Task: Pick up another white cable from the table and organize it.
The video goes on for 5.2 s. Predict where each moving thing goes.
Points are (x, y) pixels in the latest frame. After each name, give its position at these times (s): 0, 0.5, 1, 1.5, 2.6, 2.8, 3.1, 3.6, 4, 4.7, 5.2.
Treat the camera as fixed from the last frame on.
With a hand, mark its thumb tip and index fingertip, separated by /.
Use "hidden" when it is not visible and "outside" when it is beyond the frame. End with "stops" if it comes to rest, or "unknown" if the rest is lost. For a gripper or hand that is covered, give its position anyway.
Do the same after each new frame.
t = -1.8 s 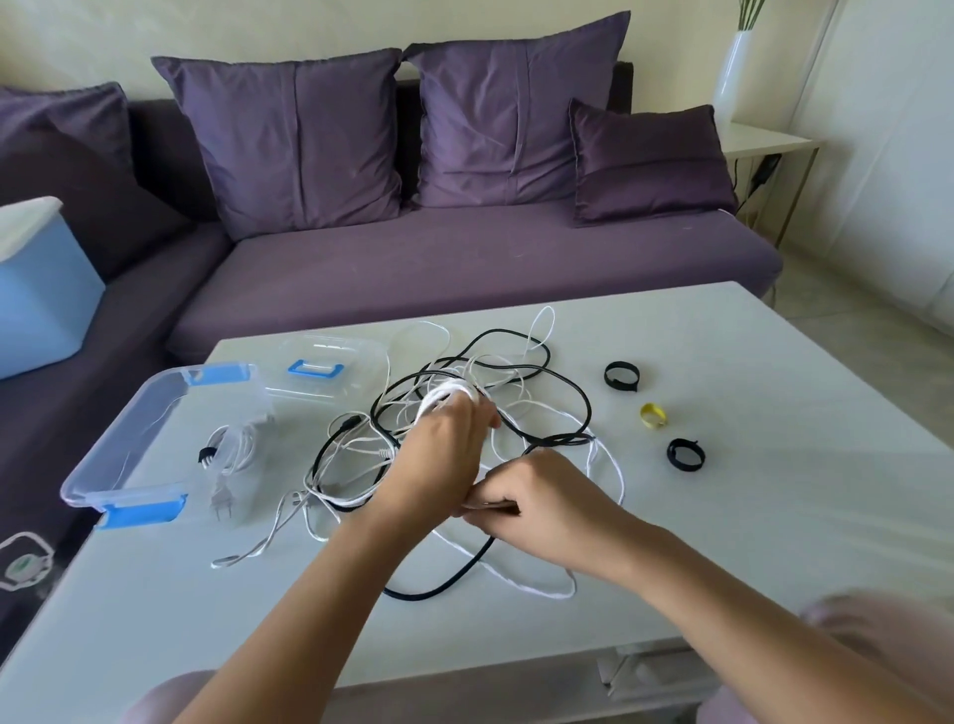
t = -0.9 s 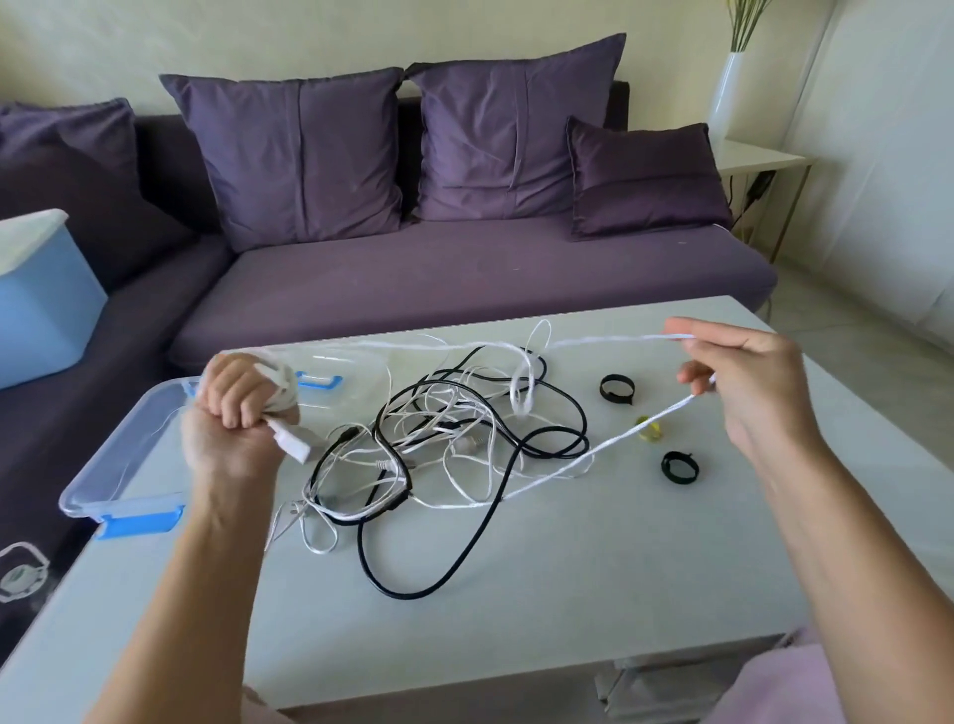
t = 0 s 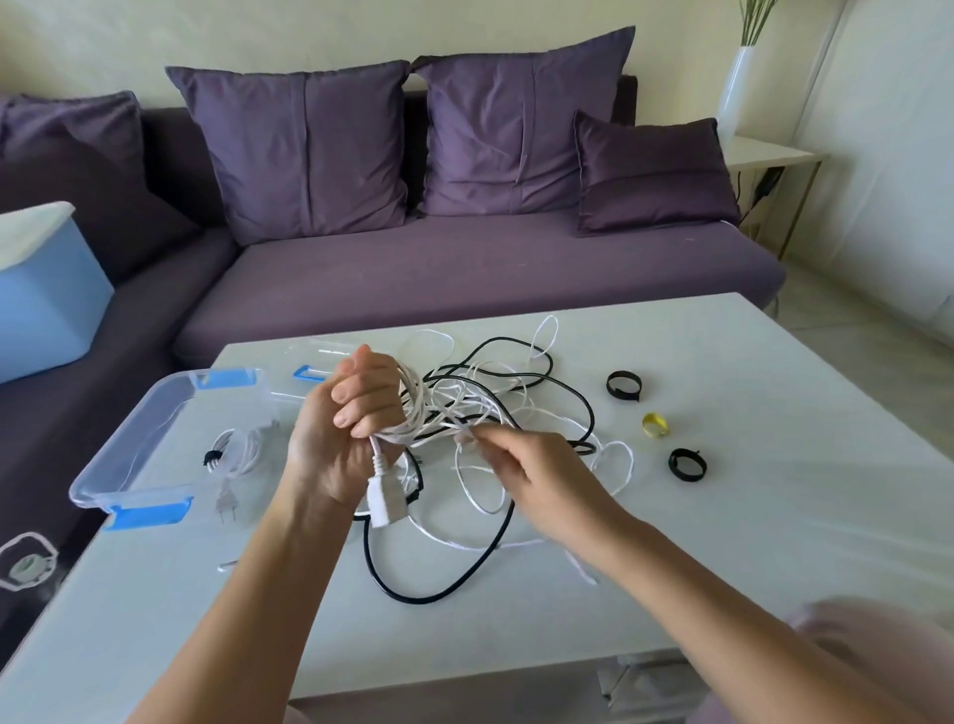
white extension cord: (405, 411) (452, 465) (435, 447) (380, 407) (495, 489) (460, 472) (367, 432) (416, 438) (366, 398) (478, 468) (452, 445)
left hand: (394, 361)/(384, 368) (499, 442)/(486, 489) (452, 386)/(420, 422) (357, 350)/(369, 343) (519, 437)/(498, 496) (472, 404)/(445, 446) (383, 368)/(356, 397) (426, 399)/(420, 404) (368, 381)/(347, 385) (499, 430)/(471, 458) (456, 379)/(464, 398)
right hand: (473, 449)/(451, 443) (481, 489)/(490, 489) (627, 373)/(615, 372) (511, 463)/(494, 475) (611, 421)/(594, 425) (600, 412)/(621, 409) (569, 422)/(565, 415) (554, 376)/(546, 423) (685, 331)/(674, 371) (526, 423)/(527, 450) (483, 503)/(468, 507)

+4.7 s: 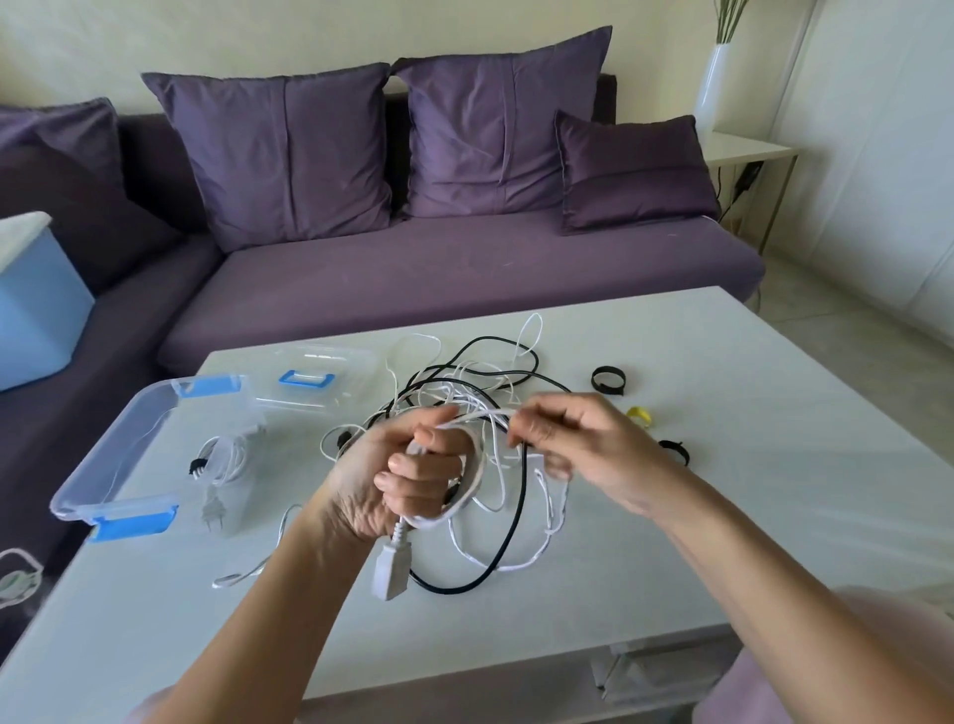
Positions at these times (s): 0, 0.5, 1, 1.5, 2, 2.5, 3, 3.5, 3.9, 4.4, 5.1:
white extension cord: (459, 466) (436, 444) (482, 483) (398, 415) (414, 425) (477, 513) (285, 378) (293, 409) (378, 409) (410, 459) (402, 411)
left hand: (479, 427)/(452, 456) (438, 378)/(446, 397) (506, 447)/(486, 496) unknown
right hand: (506, 420)/(507, 446) (467, 500)/(454, 505) (562, 420)/(553, 414) (560, 401)/(539, 388) (472, 499)/(450, 498) (511, 495)/(523, 486) (625, 363)/(625, 356) (526, 513)/(525, 516) (513, 518)/(517, 541) (625, 356)/(639, 385) (455, 553)/(491, 566)

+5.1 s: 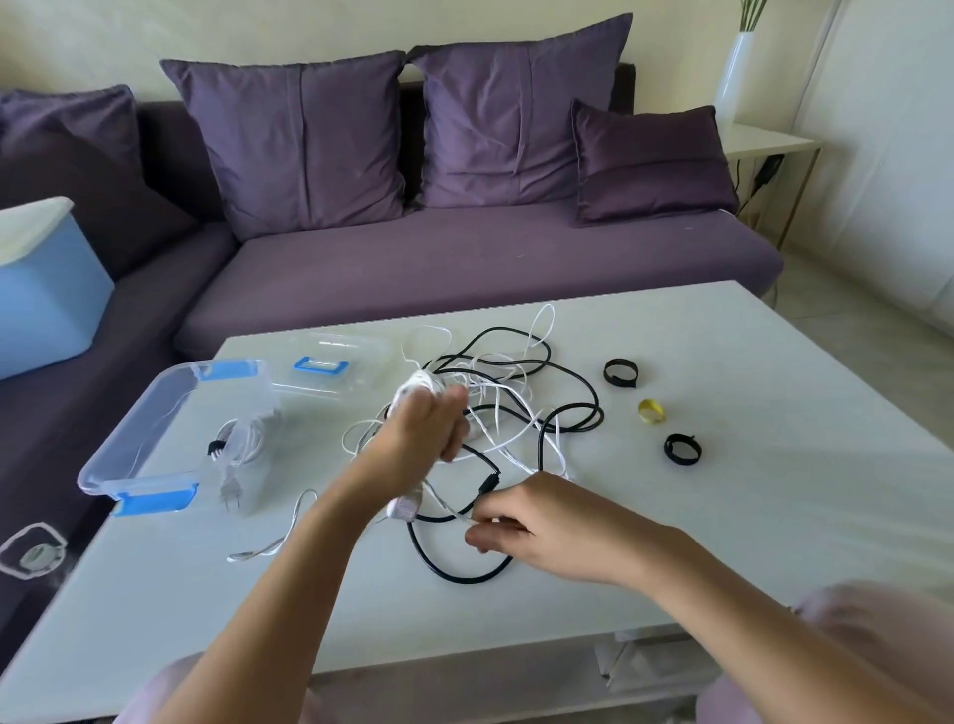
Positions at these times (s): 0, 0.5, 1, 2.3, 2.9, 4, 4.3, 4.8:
white extension cord: (417, 396) (487, 498) (451, 459) (374, 425) (297, 422) (218, 375) (373, 440) (359, 425)
left hand: (464, 396)/(450, 441) (525, 450)/(497, 517) (464, 380)/(431, 456) (397, 388)/(399, 439) (289, 338)/(283, 402) (272, 363)/(280, 383) (417, 438)/(402, 477) (362, 347)/(334, 407)
right hand: (468, 535)/(503, 549) (579, 444)/(552, 455) (671, 301)/(649, 310) (434, 49)/(473, 107) (559, 99)/(554, 72) (450, 460)/(443, 460) (480, 389)/(471, 389) (546, 346)/(546, 345)

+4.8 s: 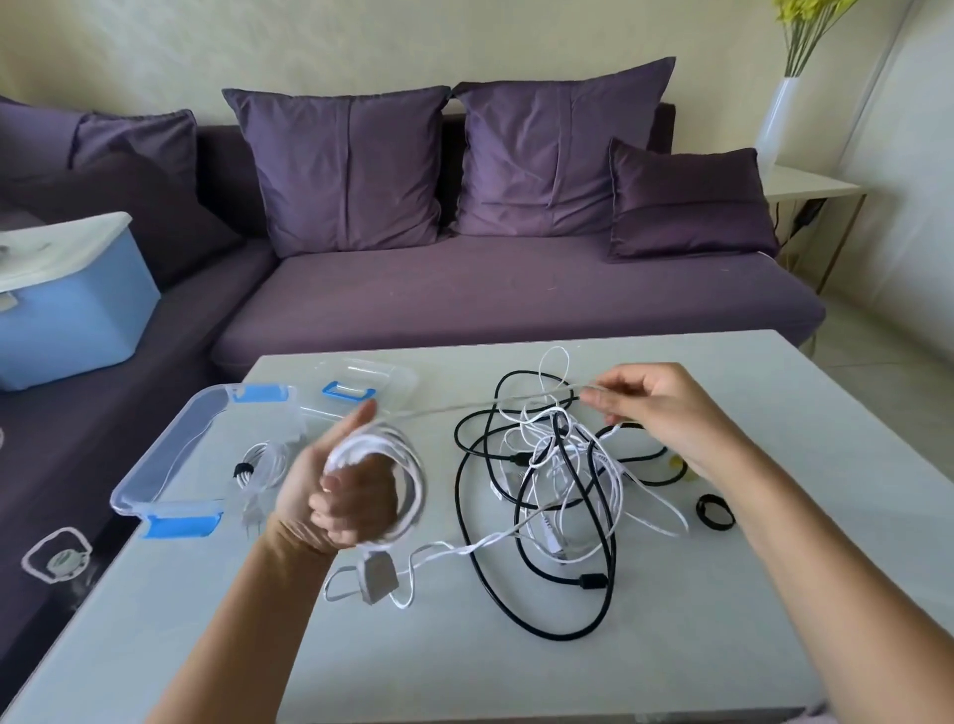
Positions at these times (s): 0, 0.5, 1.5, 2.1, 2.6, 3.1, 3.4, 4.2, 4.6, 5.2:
white extension cord: (388, 475) (350, 430) (431, 460) (336, 433) (346, 442) (486, 537) (459, 489) (435, 429) (377, 439) (350, 423)
left hand: (397, 398)/(367, 462) (323, 380)/(355, 373) (432, 397)/(418, 456) (305, 390)/(305, 403) (326, 393)/(338, 399) (509, 459)/(506, 565) (462, 412)/(465, 470) (482, 413)/(483, 413) (348, 391)/(345, 405) (339, 395)/(307, 426)
right hand: (580, 402)/(580, 401) (525, 496)/(537, 511) (606, 419)/(609, 422) (588, 355)/(583, 386) (527, 487)/(535, 510) (552, 445)/(547, 440) (555, 441)/(567, 439) (505, 461)/(514, 481) (532, 471)/(541, 496) (574, 394)/(611, 442)

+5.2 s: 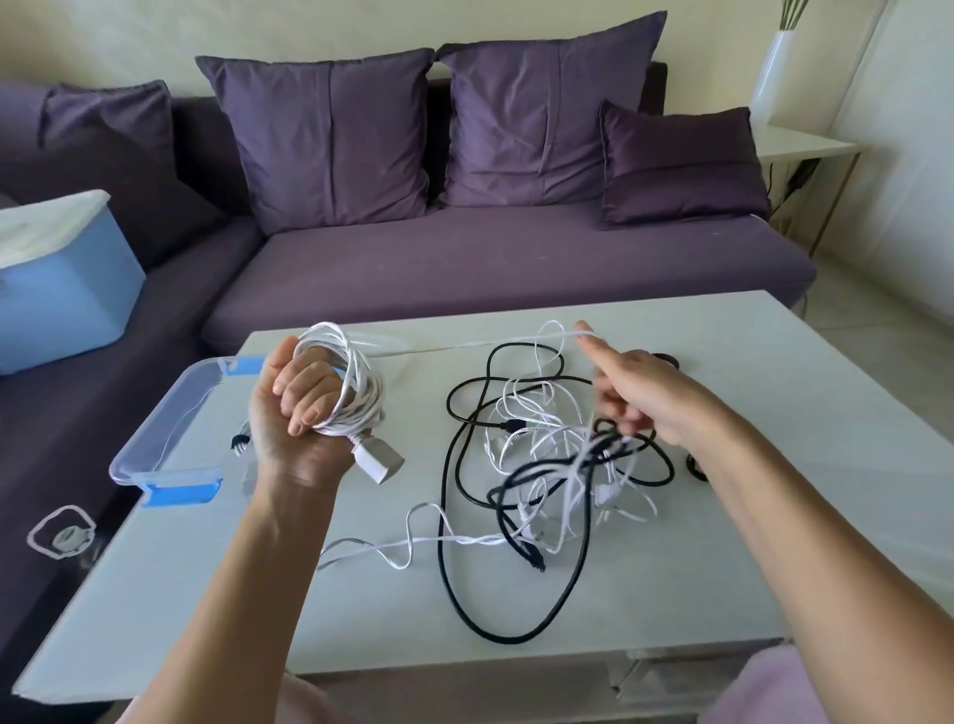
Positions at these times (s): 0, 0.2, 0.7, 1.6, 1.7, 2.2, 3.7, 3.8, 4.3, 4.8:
white extension cord: (343, 382) (324, 391) (402, 419) (438, 410) (403, 403) (532, 424) (482, 422) (476, 419) (449, 414) (425, 400)
black cable: (534, 485) (534, 485) (534, 485) (501, 476) (491, 469) (529, 500) (520, 458) (516, 453) (485, 484) (472, 446)
thin white cable: (544, 448) (544, 448) (544, 448) (544, 448) (544, 448) (544, 448) (573, 481) (567, 478) (548, 498) (550, 457)
left hand: (330, 355)/(300, 385) (316, 376)/(283, 408) (378, 364)/(369, 403) (467, 405)/(480, 416) (437, 393)/(450, 397) (587, 437)/(559, 467) (493, 359)/(519, 361) (484, 358)/(508, 350) (521, 442)/(488, 455) (474, 423)/(436, 423)
right hand: (564, 349)/(601, 395) (586, 392)/(612, 404) (617, 340)/(621, 374) (570, 319)/(566, 349) (598, 297)/(592, 328) (586, 321)/(580, 352) (548, 374)/(566, 390) (545, 368)/(546, 387) (532, 406)/(542, 417) (661, 314)/(654, 333)

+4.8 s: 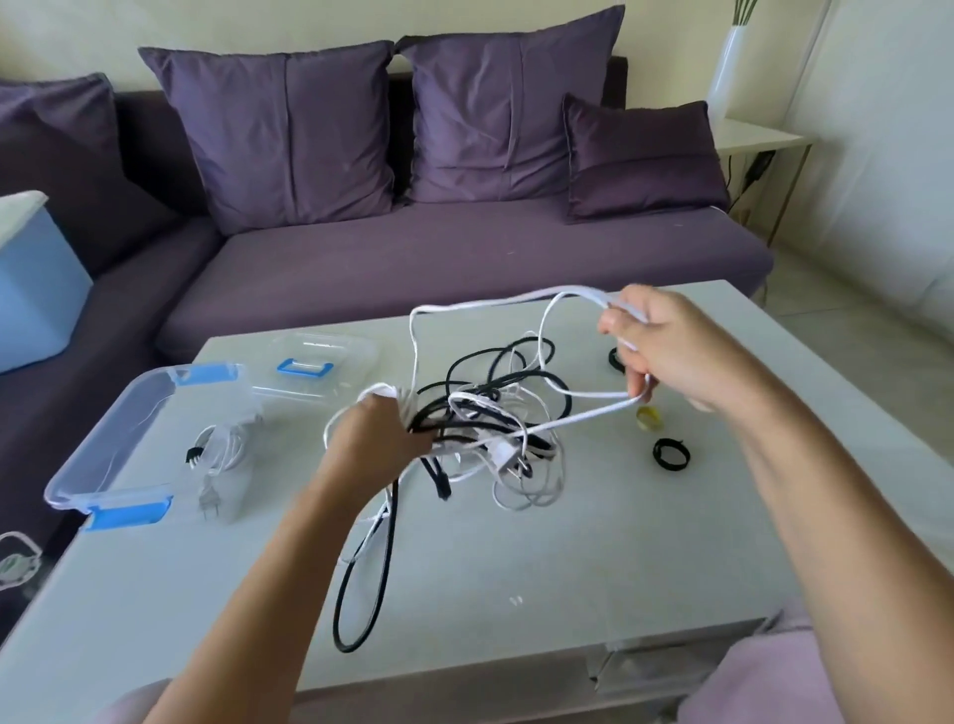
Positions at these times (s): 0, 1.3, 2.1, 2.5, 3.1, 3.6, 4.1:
white extension cord: (385, 403) (299, 383) (271, 384) (317, 368) (379, 455) (307, 389) (427, 463)
black cable: (435, 448) (414, 490) stops
thin white cable: (514, 455) (466, 479) stops
left hand: (439, 423)/(398, 426) (346, 375)/(358, 407) (212, 341)/(234, 362) (377, 348)/(376, 412) (395, 356)/(372, 441) (234, 325)/(272, 351) (450, 391)/(421, 473)
right hand: (620, 307)/(613, 326) (624, 276)/(606, 316) (478, 429)/(499, 451) (402, 518)/(461, 522) (516, 349)/(512, 355) (430, 478)/(435, 494) (435, 466)/(443, 459)

